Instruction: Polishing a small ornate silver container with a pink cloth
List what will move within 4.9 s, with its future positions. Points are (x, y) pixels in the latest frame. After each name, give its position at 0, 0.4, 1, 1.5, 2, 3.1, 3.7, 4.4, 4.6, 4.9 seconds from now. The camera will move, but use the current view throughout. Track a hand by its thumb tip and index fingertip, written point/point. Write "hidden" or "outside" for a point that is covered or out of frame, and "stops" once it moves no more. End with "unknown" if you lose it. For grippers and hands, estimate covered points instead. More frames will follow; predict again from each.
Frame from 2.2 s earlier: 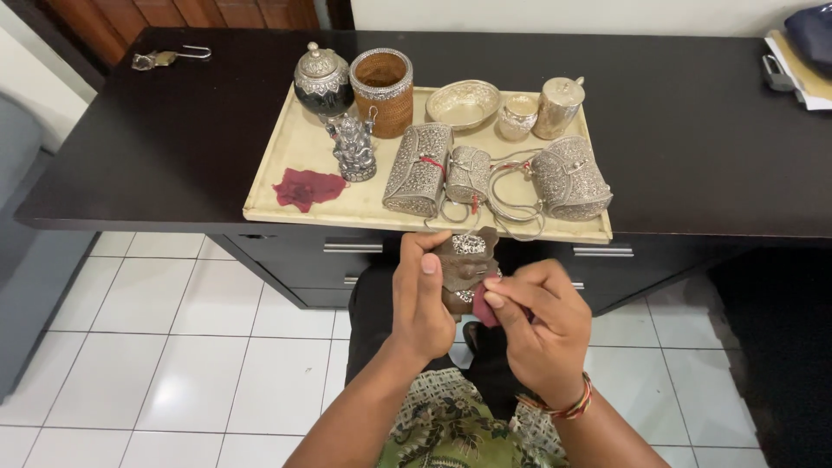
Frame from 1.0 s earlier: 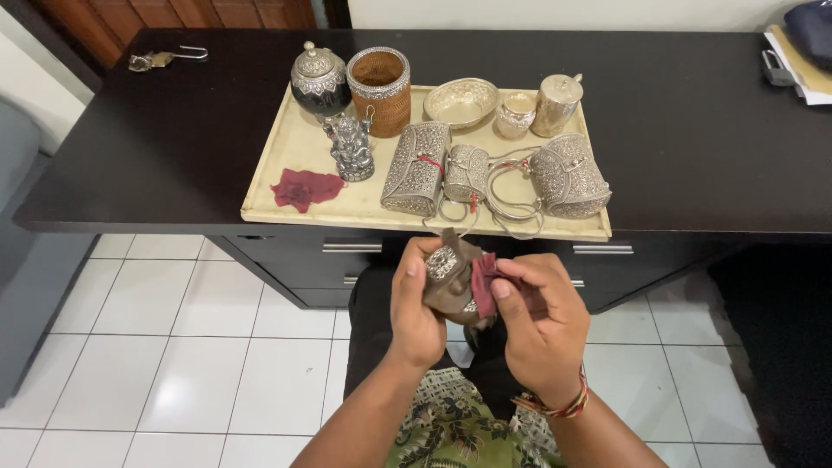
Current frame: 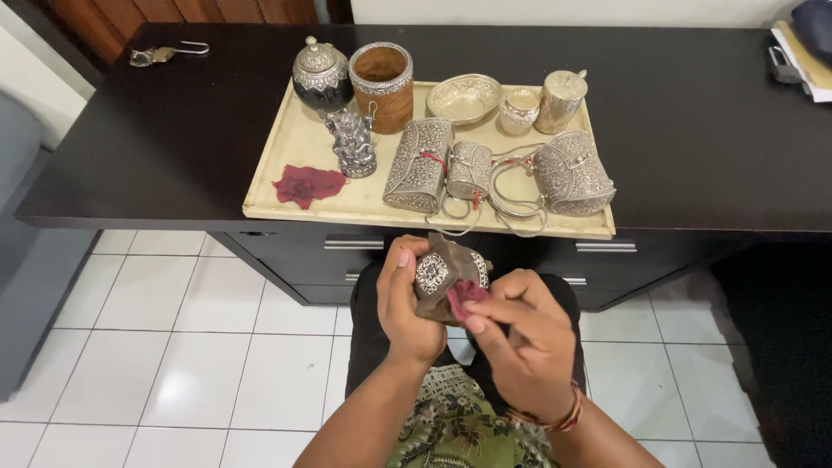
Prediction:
small brown container with ornate silver inlays: (446, 276) (449, 281) (454, 284) (449, 285) (453, 287) (448, 283) (447, 276) (452, 266) (454, 239) (464, 235)
pink polishing cloth: (464, 298) (476, 277) (470, 305) (470, 306) (475, 309) (484, 284) (475, 287) (483, 267) (470, 270) (492, 241)
left hand: (402, 256)/(434, 257) (410, 255)/(441, 259) (426, 255)/(447, 256) (418, 257)/(444, 261) (421, 261)/(444, 270) (411, 258)/(440, 261) (407, 253)/(438, 256) (422, 241)/(440, 241) (425, 216)/(442, 215) (440, 207)/(457, 208)
right hand: (472, 315)/(468, 302) (489, 290)/(486, 283) (487, 308)/(479, 308) (494, 305)/(483, 297) (500, 302)/(488, 303) (479, 298)/(482, 290) (474, 300)/(473, 295) (484, 275)/(485, 271) (471, 273)/(475, 268) (498, 235)/(500, 233)

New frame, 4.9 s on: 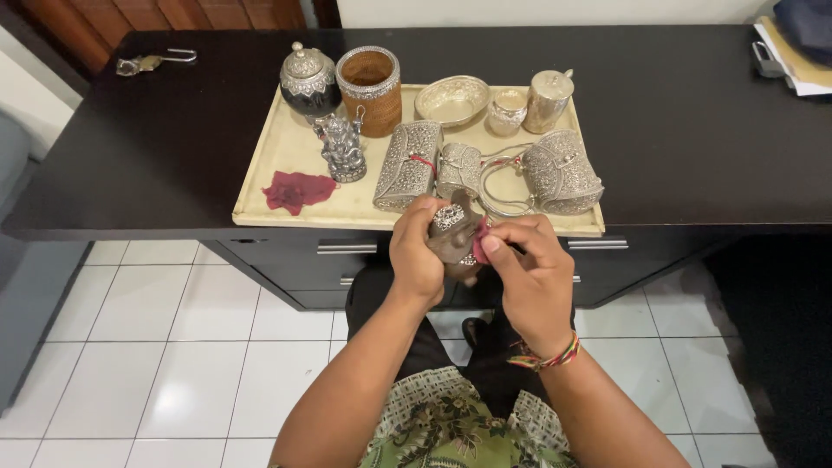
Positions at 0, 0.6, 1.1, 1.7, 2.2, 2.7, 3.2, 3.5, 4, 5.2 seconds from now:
right hand: (489, 236)/(490, 234) (488, 239)/(490, 236) (489, 241)/(492, 239) (482, 246)/(484, 242) (484, 247)/(485, 242) (499, 246)/(500, 246) (498, 244)/(499, 242) (496, 245)/(499, 244) (496, 246)/(499, 247) (503, 251)/(507, 255)

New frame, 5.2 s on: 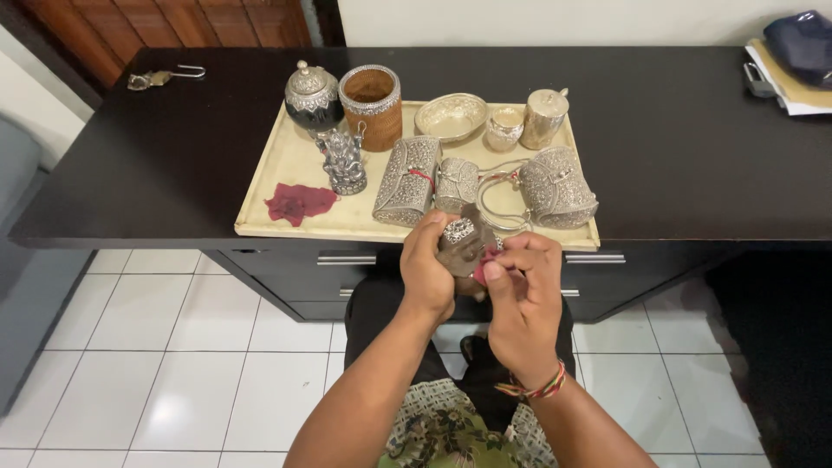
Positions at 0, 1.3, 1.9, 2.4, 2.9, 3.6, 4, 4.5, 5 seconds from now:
pink polishing cloth: (486, 265) (481, 263) (483, 261) (480, 262) (475, 265) (501, 253) (494, 255) (503, 247) (501, 250)

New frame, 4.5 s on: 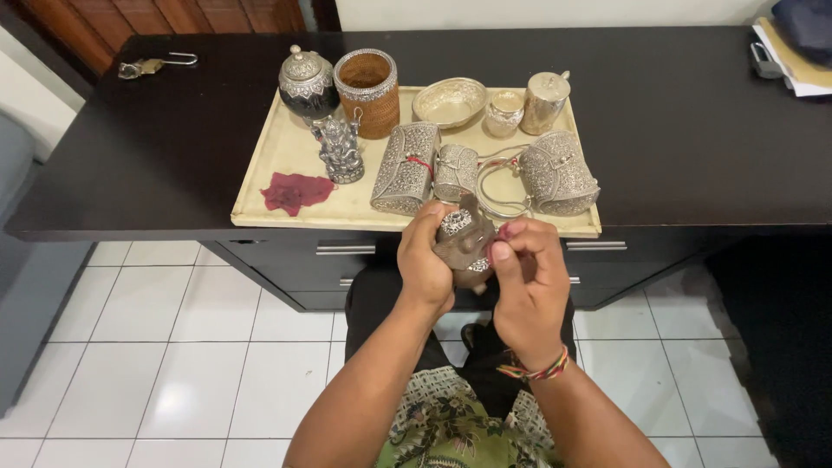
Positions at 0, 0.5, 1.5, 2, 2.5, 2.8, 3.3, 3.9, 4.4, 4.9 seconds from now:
pink polishing cloth: (503, 235) (501, 238) (500, 240) (503, 235) (480, 246) (492, 235) (480, 239) (480, 244) (478, 247) (481, 254)
left hand: (436, 215)/(455, 213) (436, 215)/(454, 213) (436, 214)/(452, 212) (436, 215)/(452, 213) (431, 207)/(449, 206) (437, 209)/(456, 209) (429, 210)/(447, 208) (432, 208)/(450, 209) (431, 208)/(448, 206) (419, 203)/(455, 221)
right hand: (502, 245)/(509, 254) (500, 244)/(509, 254) (497, 247)/(506, 258) (504, 245)/(509, 256) (484, 249)/(493, 261) (495, 241)/(502, 252) (482, 246)/(492, 256) (480, 249)/(492, 255) (477, 256)/(491, 260) (484, 261)/(495, 268)

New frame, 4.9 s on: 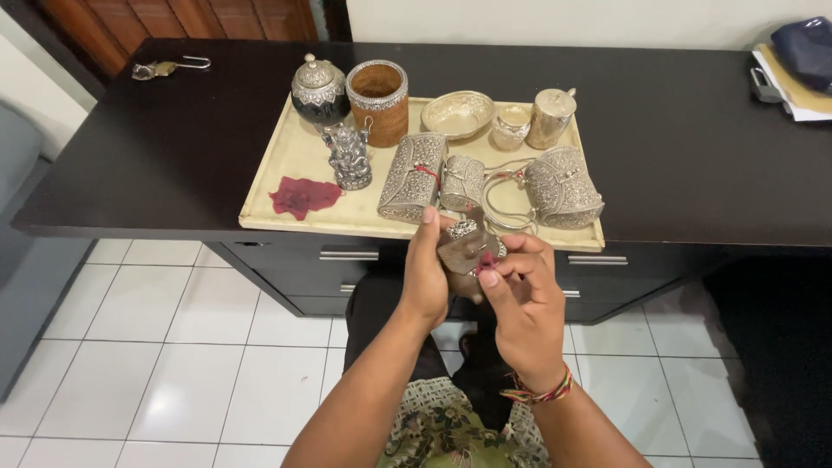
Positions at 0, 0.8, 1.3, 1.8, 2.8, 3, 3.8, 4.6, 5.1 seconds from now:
pink polishing cloth: (486, 263) (488, 263) (481, 271) (481, 270) (504, 248) (492, 259) (496, 282) (501, 280) (508, 277)
left hand: (426, 211)/(460, 229) (448, 231)/(453, 241) (443, 232)/(449, 244) (441, 229)/(452, 234) (433, 235)/(457, 236) (432, 229)/(458, 232) (433, 231)/(457, 239) (438, 232)/(466, 237) (442, 240)/(464, 239)
right hand: (490, 270)/(500, 277) (486, 276)/(492, 276) (487, 276)/(488, 280) (484, 269)/(492, 276) (502, 255)/(507, 271) (488, 268)/(500, 279) (476, 281)/(501, 290) (490, 282)/(505, 274) (487, 286)/(508, 263)

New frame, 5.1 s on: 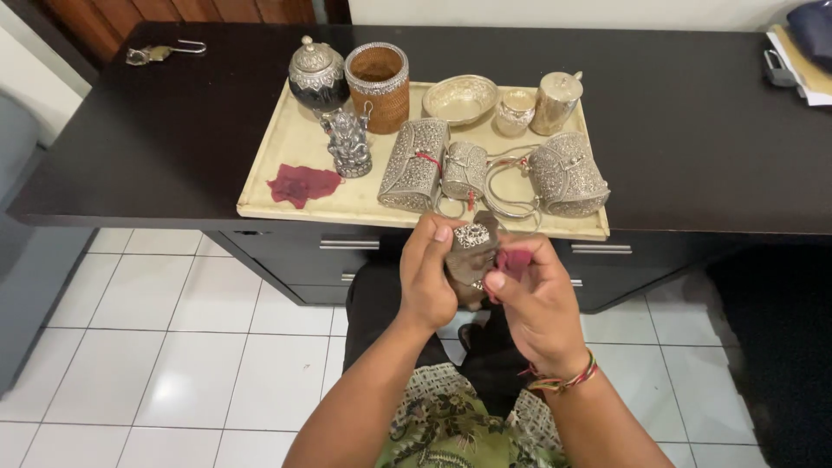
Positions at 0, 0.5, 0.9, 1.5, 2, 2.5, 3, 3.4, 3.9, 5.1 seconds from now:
pink polishing cloth: (510, 266) (510, 271) (513, 272) (500, 271) (501, 273) (504, 271) (506, 271) (499, 276) (492, 280) (491, 270)
left hand: (442, 228)/(465, 228) (445, 229)/(469, 233) (450, 232)/(472, 237) (447, 227)/(472, 232) (452, 226)/(477, 233) (453, 228)/(474, 237) (449, 231)/(469, 240) (455, 231)/(467, 250) (457, 236)/(467, 249) (445, 230)/(459, 248)
right hand: (489, 276)/(510, 252) (487, 280)/(525, 234) (492, 289)/(528, 236) (485, 287)/(526, 237) (482, 287)/(534, 241) (484, 287)/(537, 240) (490, 284)/(539, 244) (484, 287)/(536, 244) (478, 288)/(532, 240) (476, 286)/(522, 240)

